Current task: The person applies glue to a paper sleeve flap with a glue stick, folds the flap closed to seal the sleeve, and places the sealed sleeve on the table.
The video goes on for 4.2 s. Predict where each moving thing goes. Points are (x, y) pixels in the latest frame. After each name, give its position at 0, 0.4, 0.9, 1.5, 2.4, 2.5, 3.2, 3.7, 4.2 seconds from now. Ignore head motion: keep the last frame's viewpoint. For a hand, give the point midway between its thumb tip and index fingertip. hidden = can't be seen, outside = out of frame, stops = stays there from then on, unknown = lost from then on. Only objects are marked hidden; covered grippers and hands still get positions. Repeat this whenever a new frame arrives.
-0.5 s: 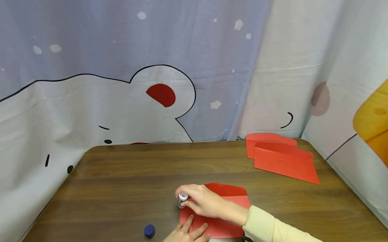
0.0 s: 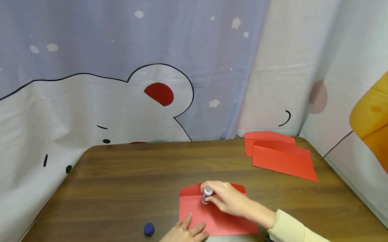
blue and white glue stick: (207, 196) (231, 195) (249, 195) (230, 194) (211, 198) (215, 198) (212, 200) (217, 200) (215, 197)
right hand: (203, 194) (226, 193) (244, 191) (225, 192) (207, 197) (211, 197) (208, 199) (212, 198) (209, 196)

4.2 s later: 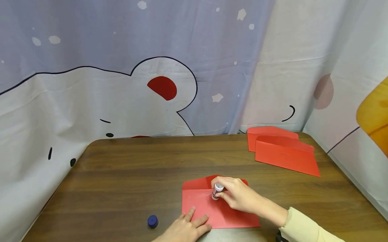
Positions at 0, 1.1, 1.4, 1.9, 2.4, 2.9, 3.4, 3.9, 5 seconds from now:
blue and white glue stick: (218, 192) (245, 187) (231, 188) (200, 189) (184, 191) (189, 191) (221, 190) (246, 188) (227, 192)
right hand: (212, 191) (241, 186) (227, 186) (196, 188) (180, 190) (186, 190) (217, 189) (242, 186) (222, 190)

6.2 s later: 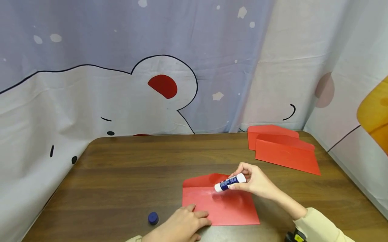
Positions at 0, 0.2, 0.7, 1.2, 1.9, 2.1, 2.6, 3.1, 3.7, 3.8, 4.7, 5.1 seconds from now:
blue and white glue stick: (230, 183) (232, 177) (232, 163) (230, 163) (227, 162) (227, 165) (226, 177) stops
left hand: (206, 229) (204, 225) (208, 194) (207, 194) (207, 201) (208, 204) (207, 206) (207, 208) (208, 207) (207, 206) (211, 205) (216, 205)
right hand: (232, 182) (235, 178) (237, 165) (234, 165) (227, 161) (228, 163) (225, 173) stops

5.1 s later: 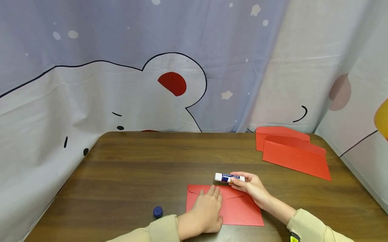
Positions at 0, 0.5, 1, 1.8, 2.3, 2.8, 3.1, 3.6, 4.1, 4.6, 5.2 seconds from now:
left hand: (221, 204) (230, 205) (237, 205) (229, 205) (222, 204) (213, 201) (210, 199) (207, 199) (204, 199) (213, 201) (215, 201)

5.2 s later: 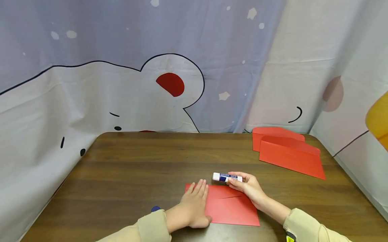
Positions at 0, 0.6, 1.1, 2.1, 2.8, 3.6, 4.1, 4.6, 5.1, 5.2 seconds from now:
blue and white glue stick: (227, 178) (227, 178) (227, 177) (227, 175) (229, 175) (229, 176) (228, 177) (227, 180) (233, 174) (234, 173)
left hand: (213, 200) (225, 204) (231, 205) (240, 212) (234, 206) (207, 203) (204, 201) (203, 200) unknown

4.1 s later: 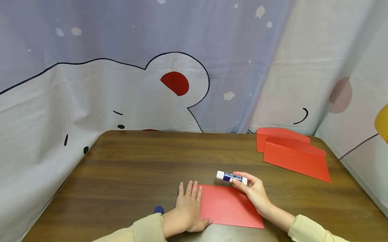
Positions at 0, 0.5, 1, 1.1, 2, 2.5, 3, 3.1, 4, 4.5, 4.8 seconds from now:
blue and white glue stick: (232, 178) (231, 181) (237, 175) (238, 174) (242, 169) (250, 168) (263, 168) (265, 169) (272, 175) (275, 176) (276, 176)
red paper envelope: (224, 205) (224, 203) (222, 203) (221, 203) (207, 191) (185, 180) (161, 174) (158, 173) (148, 171) stops
right hand: (231, 176) (232, 179) (237, 172) (238, 172) (243, 168) (252, 166) (265, 166) (266, 167) (275, 175) (280, 178) (282, 178)

